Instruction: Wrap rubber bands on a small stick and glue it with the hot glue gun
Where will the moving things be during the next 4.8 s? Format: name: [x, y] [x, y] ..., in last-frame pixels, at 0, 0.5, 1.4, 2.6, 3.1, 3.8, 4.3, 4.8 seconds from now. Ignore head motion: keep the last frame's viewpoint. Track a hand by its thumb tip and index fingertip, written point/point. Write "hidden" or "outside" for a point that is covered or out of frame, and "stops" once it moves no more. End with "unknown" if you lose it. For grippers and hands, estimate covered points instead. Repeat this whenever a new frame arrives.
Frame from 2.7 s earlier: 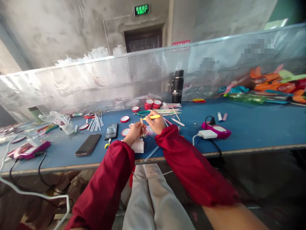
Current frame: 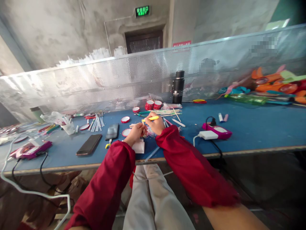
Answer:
right hand: [146, 118]/[148, 121] [147, 118]/[149, 120] [144, 120]/[146, 117] [142, 120]/[147, 118] [142, 120]/[148, 118] [141, 120]/[147, 117] [153, 110]/[149, 113] [146, 117]/[149, 118]

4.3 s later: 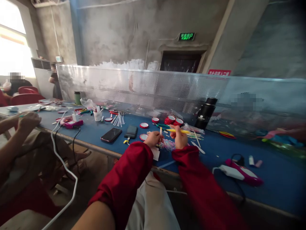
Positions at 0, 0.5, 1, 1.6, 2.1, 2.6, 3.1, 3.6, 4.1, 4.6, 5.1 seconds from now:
yellow marker pen: [178, 131] [173, 133] [174, 133] [174, 133] [172, 133] [172, 133] [172, 133] stops
right hand: [176, 126]/[171, 127] [167, 130]/[170, 132] [168, 130]/[170, 132] [168, 130]/[170, 133] [166, 130]/[168, 132] [166, 130]/[168, 132] [166, 130]/[169, 132] stops

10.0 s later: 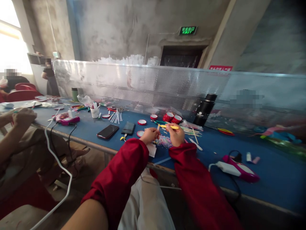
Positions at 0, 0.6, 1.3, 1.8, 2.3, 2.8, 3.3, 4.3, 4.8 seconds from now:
yellow marker pen: [171, 127] [172, 127] [172, 127] [169, 127] [173, 126] [179, 127] [190, 121] [183, 121] [180, 121]
left hand: [158, 131]/[159, 135] [158, 131]/[159, 135] [158, 132]/[159, 135] [163, 132]/[160, 137] [164, 133]/[163, 136] [159, 131]/[159, 131] [160, 131]/[160, 133] [158, 129]/[159, 131] [160, 128]/[157, 129]
right hand: [167, 125]/[165, 125] [167, 125]/[166, 125] [168, 124]/[167, 125] [161, 128]/[164, 125] [166, 125]/[170, 123] [177, 122]/[174, 122] [181, 116]/[185, 115] unknown

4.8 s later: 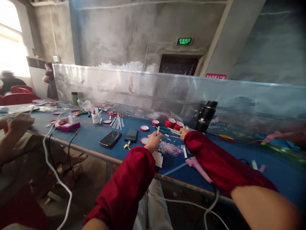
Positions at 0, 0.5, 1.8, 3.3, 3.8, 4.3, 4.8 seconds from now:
yellow marker pen: [184, 128] [171, 126] [168, 138] [170, 135] [179, 135] [195, 141] [188, 136]
small pale stick: [158, 130] [154, 130] [149, 128] [153, 129] [151, 128] [152, 129] [154, 130]
left hand: [164, 134]/[161, 136] [162, 128]/[161, 133] [158, 126]/[158, 130] [164, 132]/[161, 132] [159, 128]/[160, 131] [160, 129]/[162, 134] [162, 131]/[163, 135]
right hand: [175, 126]/[181, 127] [162, 135]/[164, 129] [165, 138]/[164, 136] [167, 136]/[166, 132] [175, 134]/[172, 133] [191, 146]/[191, 141] unknown

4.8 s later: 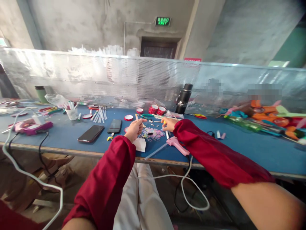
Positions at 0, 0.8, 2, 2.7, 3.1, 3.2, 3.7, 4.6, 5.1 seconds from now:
yellow marker pen: [169, 119] [153, 111] [148, 125] [148, 125] [155, 121] [154, 121] [152, 120] [173, 127] hidden
left hand: [145, 117]/[146, 121] [141, 114]/[140, 119] [142, 116]/[143, 117] [142, 114]/[144, 118] [149, 120]/[147, 120] [150, 120]/[148, 122] [145, 121]/[143, 120] [146, 123]/[145, 123] [145, 124]/[145, 123]

